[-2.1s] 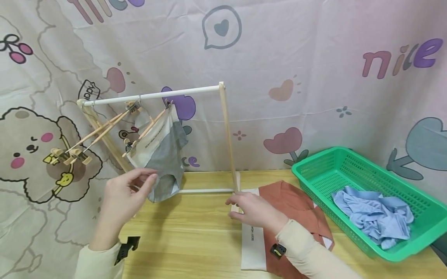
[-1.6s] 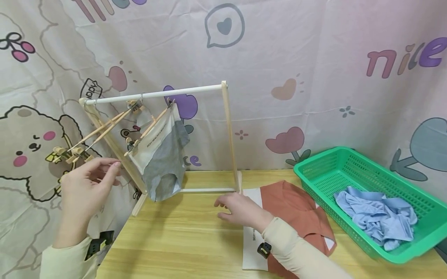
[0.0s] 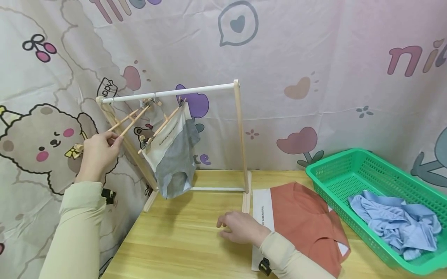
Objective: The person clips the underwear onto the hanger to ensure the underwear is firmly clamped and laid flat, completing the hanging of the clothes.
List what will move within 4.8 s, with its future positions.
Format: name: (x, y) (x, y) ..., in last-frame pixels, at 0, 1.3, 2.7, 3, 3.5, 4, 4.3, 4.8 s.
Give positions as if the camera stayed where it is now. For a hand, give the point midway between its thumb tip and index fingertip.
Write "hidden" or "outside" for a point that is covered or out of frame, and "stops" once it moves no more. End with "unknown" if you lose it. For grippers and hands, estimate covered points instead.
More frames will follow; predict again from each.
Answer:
wooden clip hanger: (131, 125) (130, 124) (108, 134) (113, 135) (138, 132) (181, 143) (206, 161) (225, 188)
left hand: (114, 138) (111, 141) (69, 172) (76, 167) (103, 160) (149, 168) (176, 181) (199, 207)
right hand: (214, 234) (219, 235) (222, 235) (225, 232) (235, 226) (243, 224) (250, 223) (257, 225)

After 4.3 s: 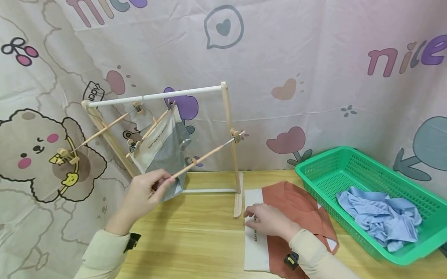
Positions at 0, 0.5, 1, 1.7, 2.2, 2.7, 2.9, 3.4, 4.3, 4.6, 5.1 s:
wooden clip hanger: (196, 163) (215, 189) (221, 215) (233, 226) (241, 226) (244, 227) (245, 228) (246, 231) (228, 229) (231, 229) (233, 229)
left hand: (166, 184) (190, 209) (202, 242) (225, 257) (240, 266) (237, 278) outside outside outside stops
right hand: (241, 223) (249, 225) (250, 226) (252, 230) (255, 238) (263, 270) (265, 272) (267, 274) (261, 276) (256, 278) (258, 271)

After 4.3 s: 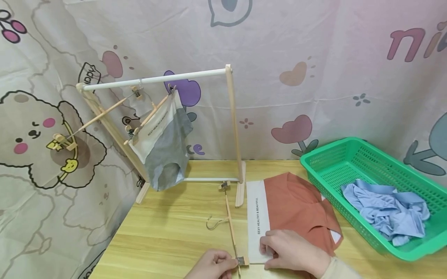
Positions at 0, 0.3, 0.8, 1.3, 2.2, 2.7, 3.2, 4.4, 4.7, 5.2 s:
wooden clip hanger: (230, 220) (233, 220) (234, 220) (234, 220) (234, 220) (235, 219) (234, 219) (234, 219) (237, 219) (240, 218)
left hand: (232, 270) (231, 272) (231, 273) (232, 272) (231, 272) (236, 270) (235, 272) (234, 266) (238, 266) (242, 264)
right hand: (262, 267) (257, 268) (258, 262) (266, 258) (264, 235) (268, 246) (259, 265) (258, 262) (264, 259) (263, 266)

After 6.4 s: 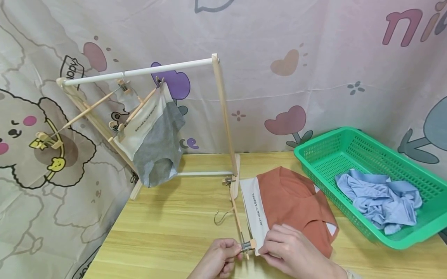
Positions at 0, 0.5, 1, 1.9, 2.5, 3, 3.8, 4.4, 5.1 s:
rust-orange underwear with white waistband: (286, 212) (285, 212) (284, 212) (284, 212) (285, 212) (284, 212) (285, 217) (282, 223) (280, 222)
left hand: (238, 255) (237, 259) (237, 257) (235, 255) (237, 255) (242, 258) (239, 265) (217, 206) (221, 183)
right hand: (256, 260) (255, 260) (254, 260) (258, 255) (256, 257) (253, 260) (253, 223) (241, 184) (238, 179)

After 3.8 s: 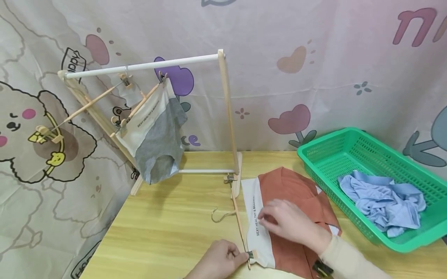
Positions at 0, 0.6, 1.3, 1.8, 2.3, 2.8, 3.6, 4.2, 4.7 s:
left hand: (240, 265) (219, 204) (222, 181) (221, 179) (224, 177) (225, 177) (228, 176) (230, 176) (233, 176)
right hand: (256, 223) (242, 183) (240, 178) (239, 178) (238, 173) stops

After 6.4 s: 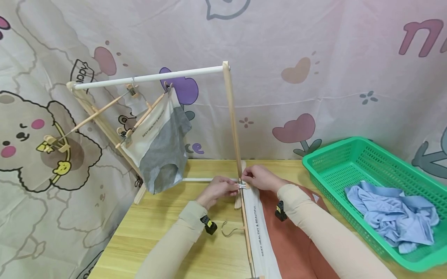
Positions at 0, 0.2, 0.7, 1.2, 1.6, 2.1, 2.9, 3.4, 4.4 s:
wooden clip hanger: (246, 228) (245, 228) (243, 232) (241, 228) (241, 228) (241, 228) (223, 212) (207, 199) (180, 163)
rust-orange underwear with white waistband: (287, 235) (287, 235) (284, 234) (281, 233) (281, 232) (281, 231) (264, 230) (235, 227) (196, 200)
left hand: (235, 189) (235, 191) (231, 196) (229, 192) (233, 229) (241, 246) (218, 231) (195, 218) (161, 181)
right hand: (239, 181) (239, 183) (256, 190) (261, 188) (262, 187) (263, 188) (238, 159) (233, 151) (233, 152)

